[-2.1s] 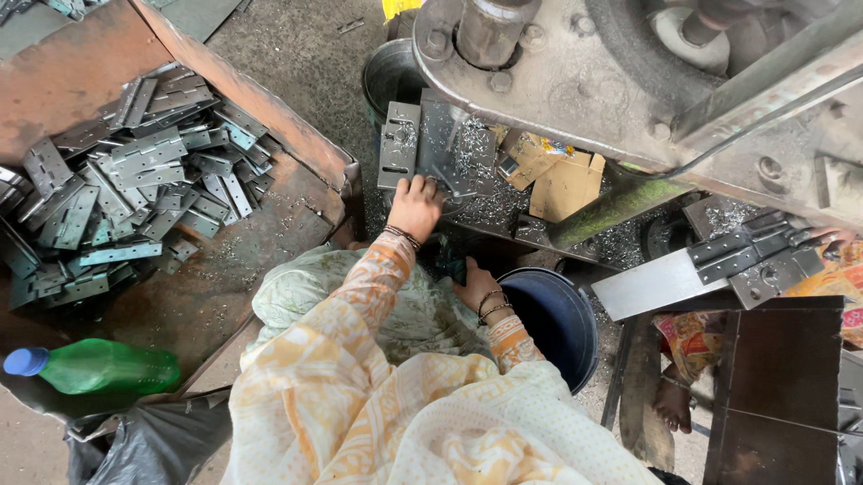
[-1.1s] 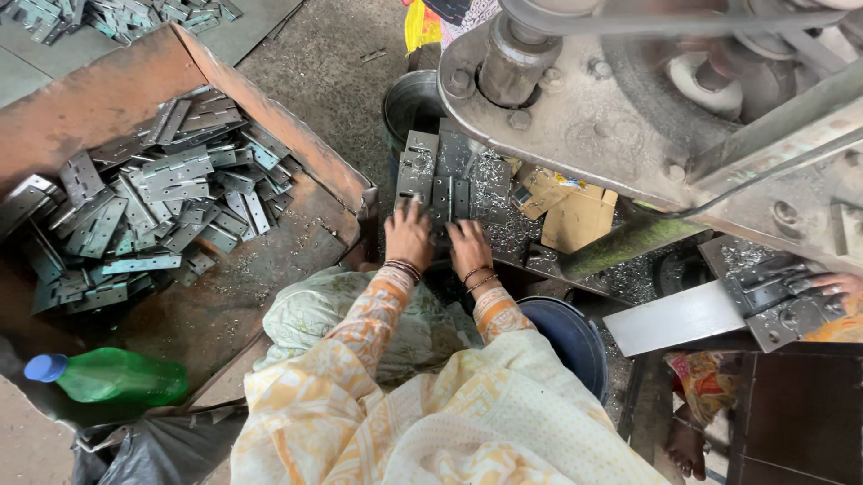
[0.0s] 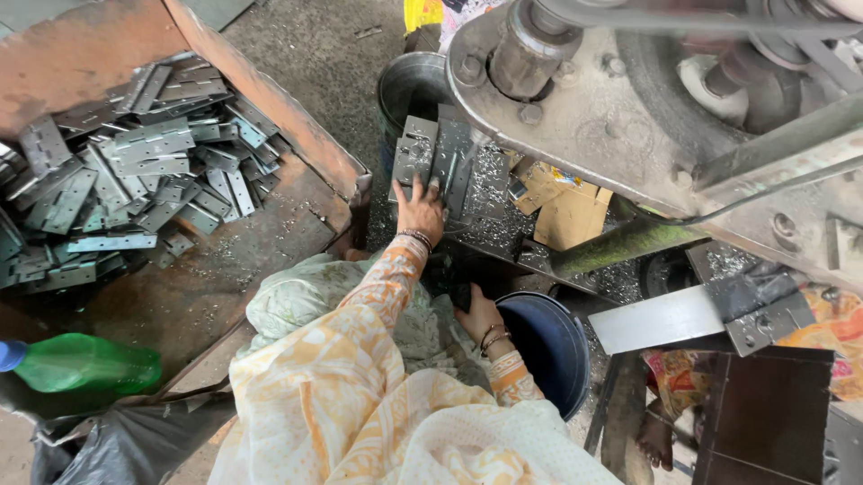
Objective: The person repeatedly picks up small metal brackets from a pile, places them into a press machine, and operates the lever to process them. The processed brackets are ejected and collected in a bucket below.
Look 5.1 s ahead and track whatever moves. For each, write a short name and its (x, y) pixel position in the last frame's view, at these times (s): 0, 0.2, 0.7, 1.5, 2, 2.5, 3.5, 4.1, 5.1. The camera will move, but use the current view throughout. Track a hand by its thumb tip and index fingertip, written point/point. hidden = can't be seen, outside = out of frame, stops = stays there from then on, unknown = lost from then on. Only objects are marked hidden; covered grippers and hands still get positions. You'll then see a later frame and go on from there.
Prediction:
steel hinge: (452, 178) (453, 171) (454, 170) (456, 151) (457, 150) (457, 144) (457, 147) (458, 127) (455, 126)
left hand: (444, 212)/(439, 198) (445, 198)/(439, 189) (447, 215)/(439, 197) (449, 193)/(448, 178) (446, 193)/(447, 179) (447, 195)/(444, 183) (448, 196)/(447, 181) (452, 177)/(447, 165) (438, 181)/(441, 165)

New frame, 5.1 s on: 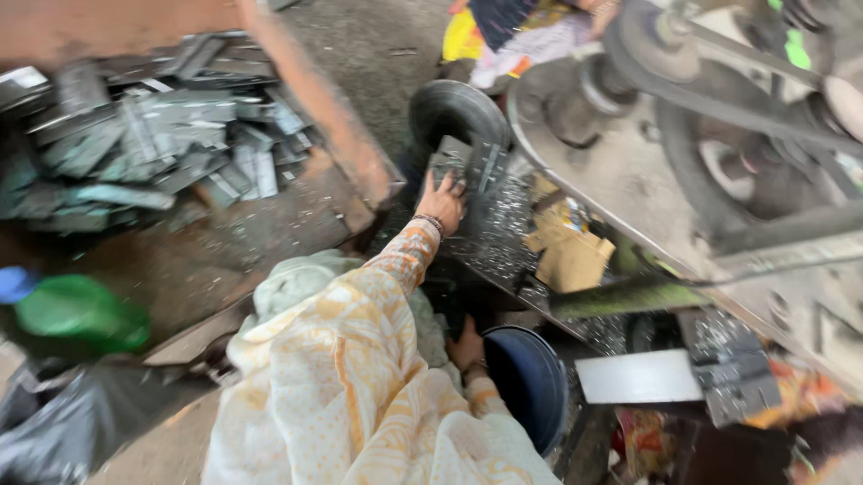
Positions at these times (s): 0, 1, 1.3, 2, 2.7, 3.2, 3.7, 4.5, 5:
steel hinge: hidden (196, 214) (211, 207) (276, 202) (467, 216) (479, 204) (480, 196) stops
cloth-wrapped machine lever: (454, 321) (468, 306) (468, 306) (463, 306) (460, 307) (461, 315) (452, 324) stops
left hand: (459, 210)/(464, 196) (234, 193)/(199, 198) (231, 199)/(201, 202) (282, 223)/(260, 202) (445, 237)/(440, 219) (464, 237)/(457, 228) (462, 235)/(457, 225) (464, 233)/(458, 217) (466, 227)/(463, 216)
right hand: (445, 329)/(466, 306) (463, 325)/(479, 302) (464, 323)/(480, 298) (458, 324)/(471, 306) (457, 324)/(473, 311) (457, 330)/(474, 314) (446, 335)/(466, 312) (443, 330)/(465, 307) (448, 336)/(469, 313)

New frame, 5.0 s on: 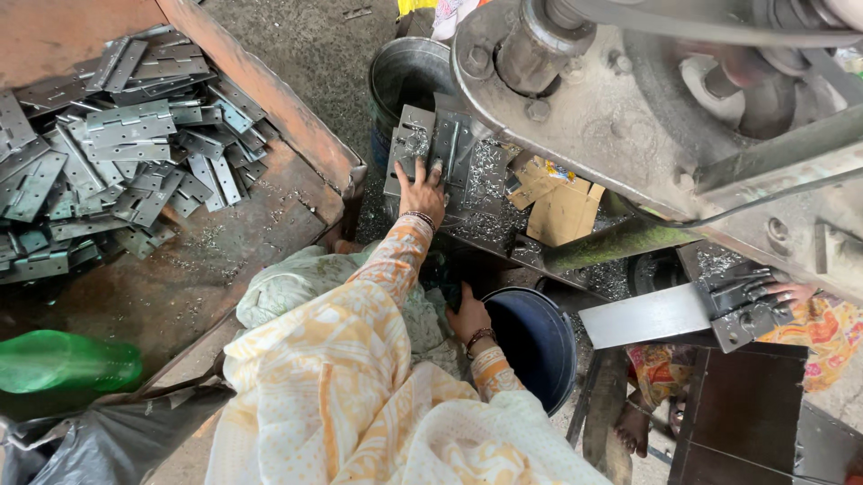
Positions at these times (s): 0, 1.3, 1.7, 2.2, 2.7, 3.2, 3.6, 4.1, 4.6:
steel hinge: (452, 154) (450, 144) (454, 139) (448, 119) (451, 125) (442, 186) (445, 185) (466, 194) (444, 188)
cloth-wrapped machine lever: (450, 292) (442, 292) (454, 281) (443, 289) (450, 279) (453, 271) stops
left hand: (444, 193)/(439, 182) (440, 189)/(440, 170) (440, 182)/(440, 164) (436, 167)/(435, 152) (438, 170)/(437, 152) (434, 230)/(425, 220) (430, 217)/(433, 201) (433, 194)/(435, 185) (436, 209)/(432, 179)
right hand: (446, 306)/(464, 279) (442, 306)/(460, 278) (450, 298)/(467, 272) (438, 305)/(458, 277) (449, 299)/(465, 273) (455, 289)/(469, 270) (451, 287)/(467, 268) (488, 225)/(489, 217) (457, 222)/(454, 207)

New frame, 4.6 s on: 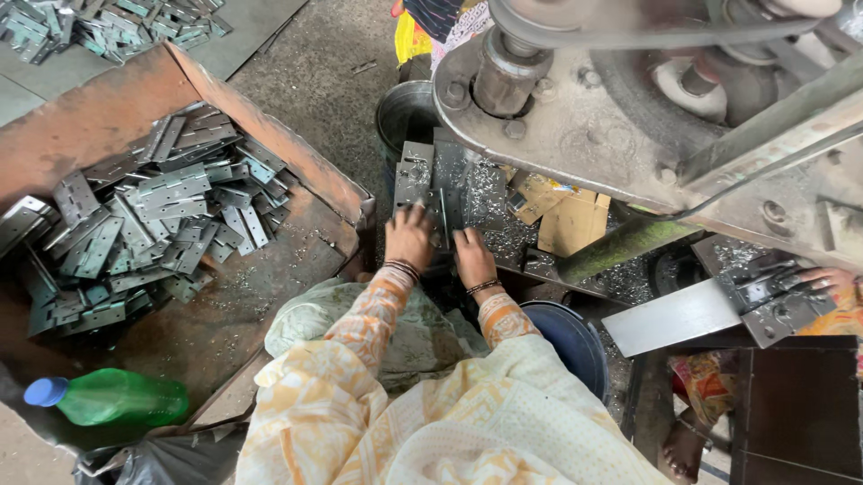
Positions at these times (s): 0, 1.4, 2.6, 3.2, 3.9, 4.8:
steel hinge: (444, 217) (441, 185) (450, 171) (446, 158) stops
cloth-wrapped machine lever: (454, 292) (453, 322) (461, 312) (456, 314) (450, 291) (453, 289)
left hand: (437, 237)/(430, 210) (440, 224)/(433, 217) (444, 220)/(438, 204) (440, 205)/(433, 189) (259, 257)/(242, 257) (258, 257)/(244, 239)
right hand: (459, 248)/(455, 233) (453, 338)/(469, 305) (458, 327)/(472, 294) (452, 329)/(467, 296) (456, 313)/(468, 285) (462, 311)/(474, 286)

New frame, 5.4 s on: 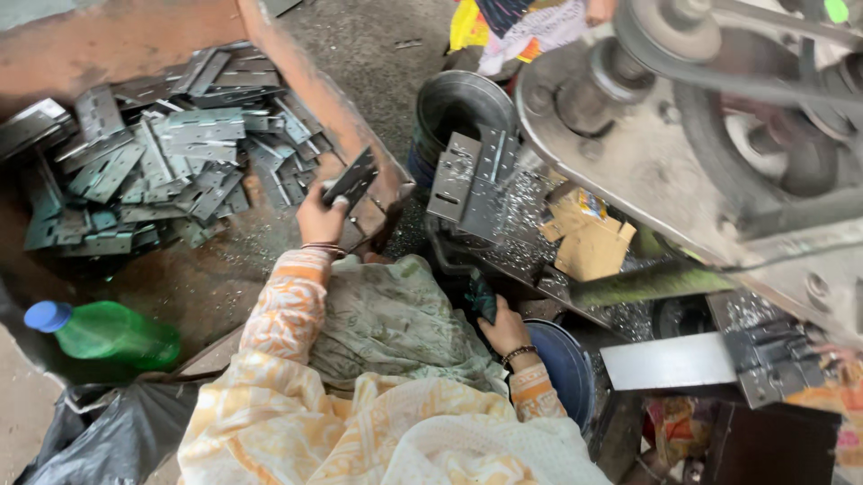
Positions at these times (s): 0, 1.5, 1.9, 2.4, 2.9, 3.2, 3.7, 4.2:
steel hinge: (351, 179) (492, 209) (493, 192) (499, 177) (495, 189) (496, 183) (493, 185) (493, 176)
cloth-wrapped machine lever: (480, 298) (492, 299) (484, 306) (474, 326) (482, 309) (476, 322) (479, 309) (474, 314)
left hand: (342, 200)/(333, 185) (486, 246)/(477, 230) (483, 233)/(475, 218) (487, 222)/(482, 209) (484, 226)/(476, 216) (485, 218)/(477, 208) (479, 229)/(474, 214) (480, 216)/(477, 202)
right hand: (479, 320)/(496, 296) (482, 320)/(500, 296) (477, 322)/(496, 299) (464, 336)/(486, 309) (477, 329)/(495, 303) (462, 331)/(487, 307) (474, 327)/(491, 302) (467, 328)/(486, 303)

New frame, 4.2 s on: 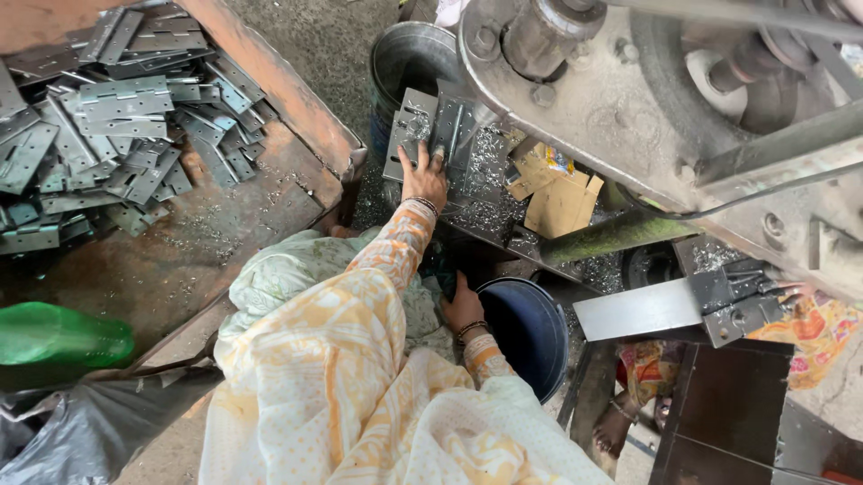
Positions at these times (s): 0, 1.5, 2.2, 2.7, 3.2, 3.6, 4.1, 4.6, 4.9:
steel hinge: (454, 135) (458, 114) (456, 149) (447, 172) (467, 190) (454, 185) (451, 176) (456, 162) (452, 148)
cloth-wrapped machine lever: (446, 282) (444, 284) (463, 260) (468, 273) (462, 254) (462, 254) (463, 250) (460, 269) (447, 271)
left hand: (445, 179)/(442, 165) (442, 168)/(438, 156) (444, 198)/(432, 190) (428, 201)/(434, 184) (436, 190)/(438, 181) (413, 183)/(412, 156) (449, 210)/(441, 192) (443, 194)/(437, 186) (440, 190)/(436, 179)
right hand: (442, 295)/(461, 269) (436, 299)/(455, 270) (460, 287)/(474, 256) (456, 290)/(469, 264) (475, 226)/(483, 218) (478, 216)/(482, 199) (465, 254)/(474, 230) (454, 293)/(473, 264) (443, 288)/(462, 262)

